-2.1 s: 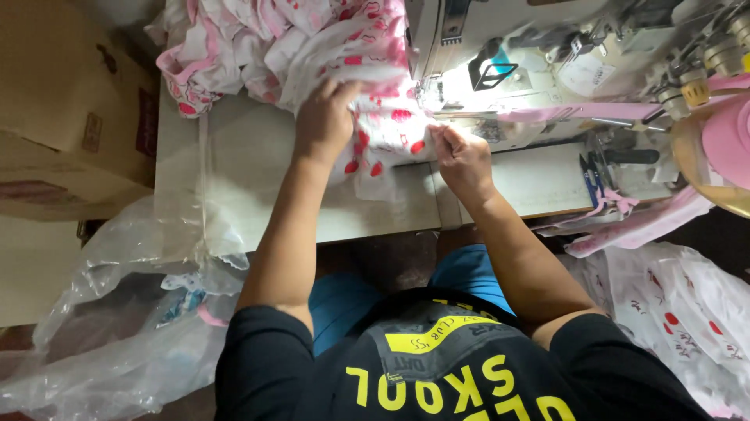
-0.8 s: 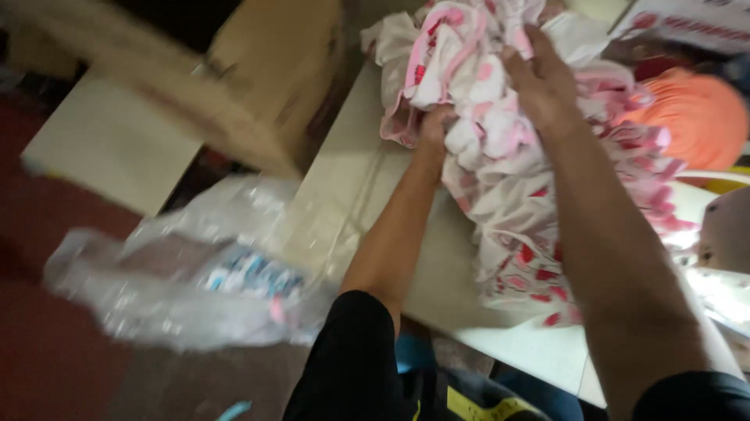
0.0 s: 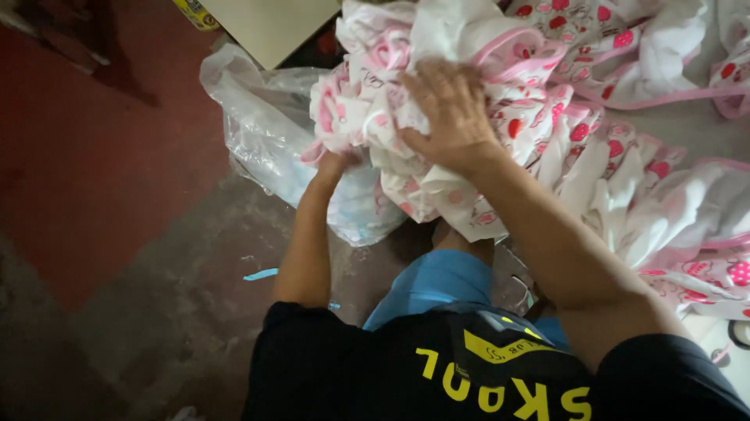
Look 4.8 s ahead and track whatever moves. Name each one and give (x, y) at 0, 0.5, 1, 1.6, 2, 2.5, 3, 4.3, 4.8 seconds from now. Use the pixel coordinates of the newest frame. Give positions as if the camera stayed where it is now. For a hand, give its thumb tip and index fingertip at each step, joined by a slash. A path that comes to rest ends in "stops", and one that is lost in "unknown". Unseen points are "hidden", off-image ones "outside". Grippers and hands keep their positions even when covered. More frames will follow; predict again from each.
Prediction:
bundle of pink-trimmed printed garments: (416, 111) (405, 120) (348, 177) (376, 174) (362, 172) (371, 147) (345, 161) stops
clear plastic bag: (287, 146) (294, 142) (293, 145) (316, 141) (315, 146) (314, 154) (318, 142) (323, 145) (300, 139)
left hand: (354, 145)/(354, 128) (347, 208)/(355, 194) (344, 243)/(339, 249) (348, 246)/(353, 249) (342, 243)/(345, 242) (349, 240)/(351, 241) (344, 231)/(347, 232) (284, 146)/(296, 145) (238, 138)/(226, 113)
right hand: (402, 130)/(403, 69) (407, 107)/(426, 45) (392, 122)/(374, 97) (434, 135)/(433, 127) (442, 190)/(436, 146) (417, 101)/(403, 64) (469, 170)/(454, 132) (386, 199)/(386, 205) (388, 199)/(392, 203)

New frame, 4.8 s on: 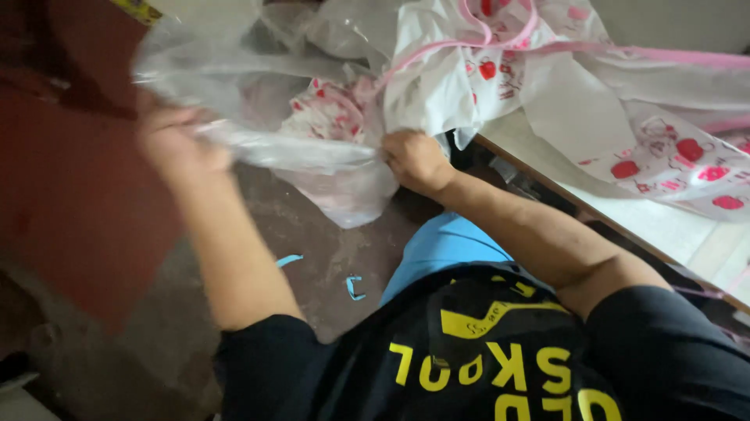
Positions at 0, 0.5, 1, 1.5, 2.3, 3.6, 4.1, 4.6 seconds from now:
clear plastic bag: (275, 111) (280, 130) (324, 152) (335, 165) (332, 142) (353, 103) stops
left hand: (209, 125)/(189, 99) (210, 169)/(188, 126) (266, 131)/(251, 88) (247, 138)/(227, 101) (351, 105)/(355, 98) outside (585, 77)/(577, 61) (622, 90)/(659, 65)
right hand: (389, 158)/(395, 162) (397, 180)/(399, 183) (420, 211)/(420, 211) (434, 197)/(437, 201) (533, 108)/(541, 95) (579, 239)/(572, 236) outside outside

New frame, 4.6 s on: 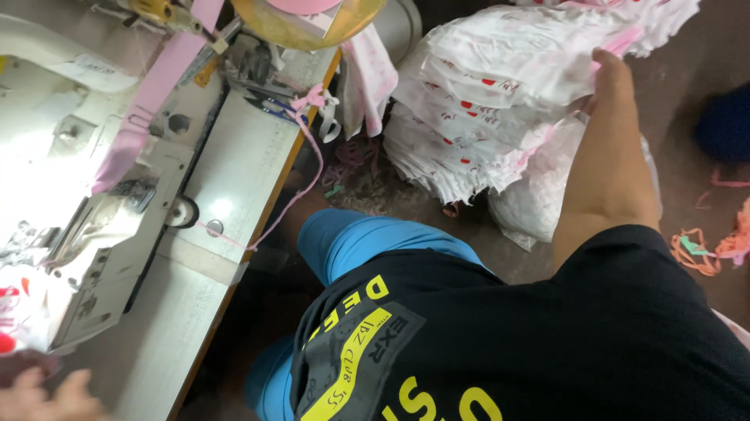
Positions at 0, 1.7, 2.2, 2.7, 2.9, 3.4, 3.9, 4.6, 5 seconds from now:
stack of white pink-trimmed garments: (539, 53) hidden outside outside outside outside stops
white strawberry-print garment: hidden hidden hidden hidden hidden outside outside (97, 393) (98, 364)
left hand: (86, 370)/(48, 365) (206, 348)/(180, 322) outside outside outside outside outside (45, 332)/(21, 318) (16, 304)/outside

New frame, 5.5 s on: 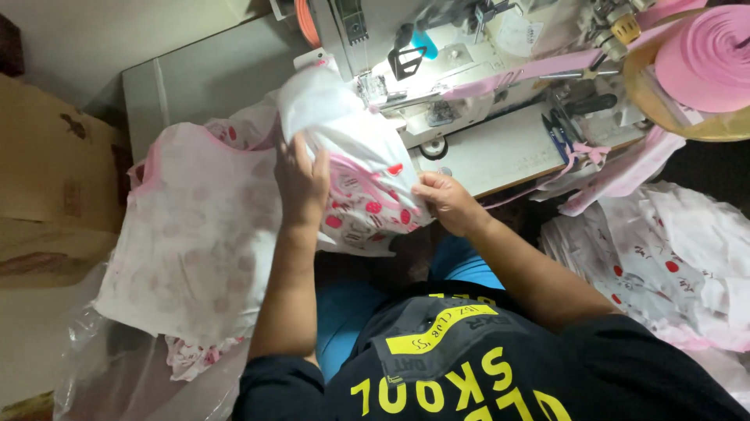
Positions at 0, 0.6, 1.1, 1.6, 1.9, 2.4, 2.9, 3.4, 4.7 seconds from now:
white strawberry-print garment: (352, 170) (342, 156) (337, 151) (306, 118) (287, 120) (305, 106) (305, 106) (305, 106) hidden
white strawberry-print garment: hidden hidden hidden hidden hidden (223, 234) (298, 230) (386, 201) (353, 157)
left hand: (319, 148)/(305, 132) (358, 205)/(366, 165) (317, 178)/(335, 162) (283, 121)/(290, 91) (278, 237)/(282, 238) (288, 264)/(287, 262) (349, 166)/(347, 140) (377, 130)/(362, 108) (352, 216)/(359, 183)
right hand: (408, 188)/(411, 192) (397, 192)/(391, 183) (398, 159)/(391, 139) (360, 143)/(359, 125) (309, 131)/(294, 122) (297, 239)/(289, 211) (383, 205)/(381, 204) (436, 168)/(438, 175) (414, 185)/(411, 162)

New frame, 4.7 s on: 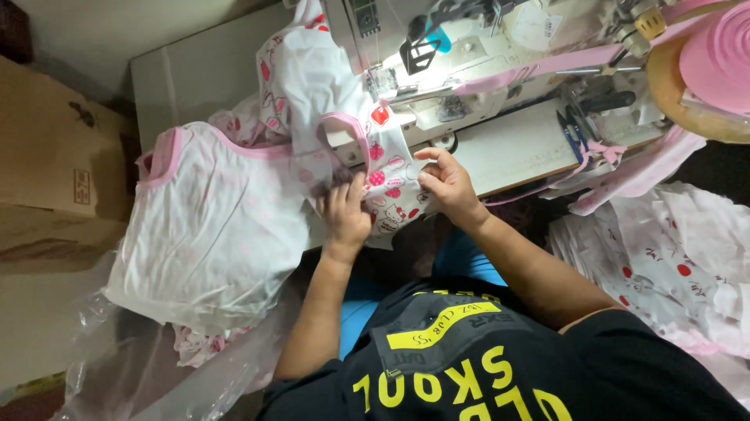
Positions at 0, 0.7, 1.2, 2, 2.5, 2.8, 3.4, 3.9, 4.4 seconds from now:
white strawberry-print garment: (357, 146) (319, 98) (296, 115) (308, 99) (308, 99) (308, 99) (308, 99) hidden hidden
white strawberry-print garment: hidden hidden hidden (212, 229) (217, 251) (343, 231) (380, 178) (356, 157) (356, 142)
left hand: (356, 207)/(363, 173) (297, 95)/(301, 84) (292, 259)/(285, 253) (282, 255)/(282, 256) (193, 232)/(188, 244) (365, 155)/(365, 130) (376, 145)/(367, 139) (330, 127)/(312, 102) (370, 180)/(376, 147)
right hand: (419, 176)/(417, 153) (385, 128)/(385, 126) (313, 128)/(305, 112) (299, 217)/(282, 192) (285, 189)/(273, 174) (408, 200)/(393, 183) (426, 164)/(430, 170) (420, 181)/(420, 187) (410, 182)/(403, 169)

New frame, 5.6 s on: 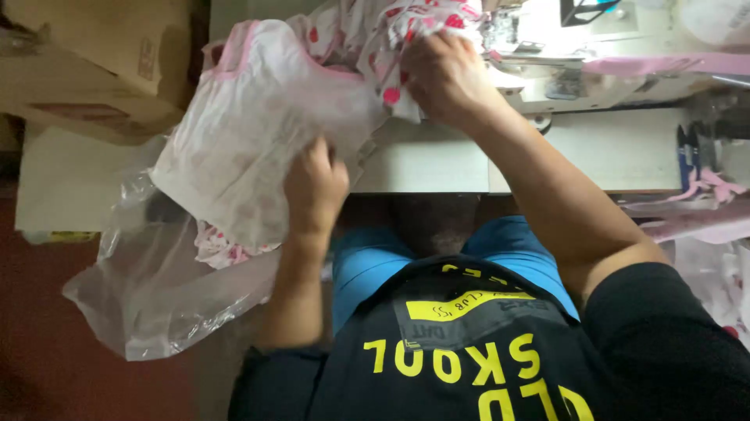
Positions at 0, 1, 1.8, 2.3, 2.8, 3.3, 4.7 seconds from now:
white strawberry-print garment: (410, 53) (428, 34) (428, 34) (428, 34) hidden hidden hidden
white strawberry-print garment: hidden (284, 137) (435, 154) (460, 134) (448, 115) (451, 99) (418, 69)
left hand: (332, 159)/(327, 152) (330, 197)/(328, 196) (473, 109)/(478, 80) (463, 135)/(473, 115) (423, 61)/(398, 40) (444, 144)/(465, 112) (321, 184)/(301, 165)
right hand: (412, 79)/(404, 67) (357, 162)/(346, 135) (504, 168)/(498, 162) (512, 158)/(507, 155) (493, 169)/(490, 178) (495, 149)/(492, 152) (374, 233)/(367, 222)

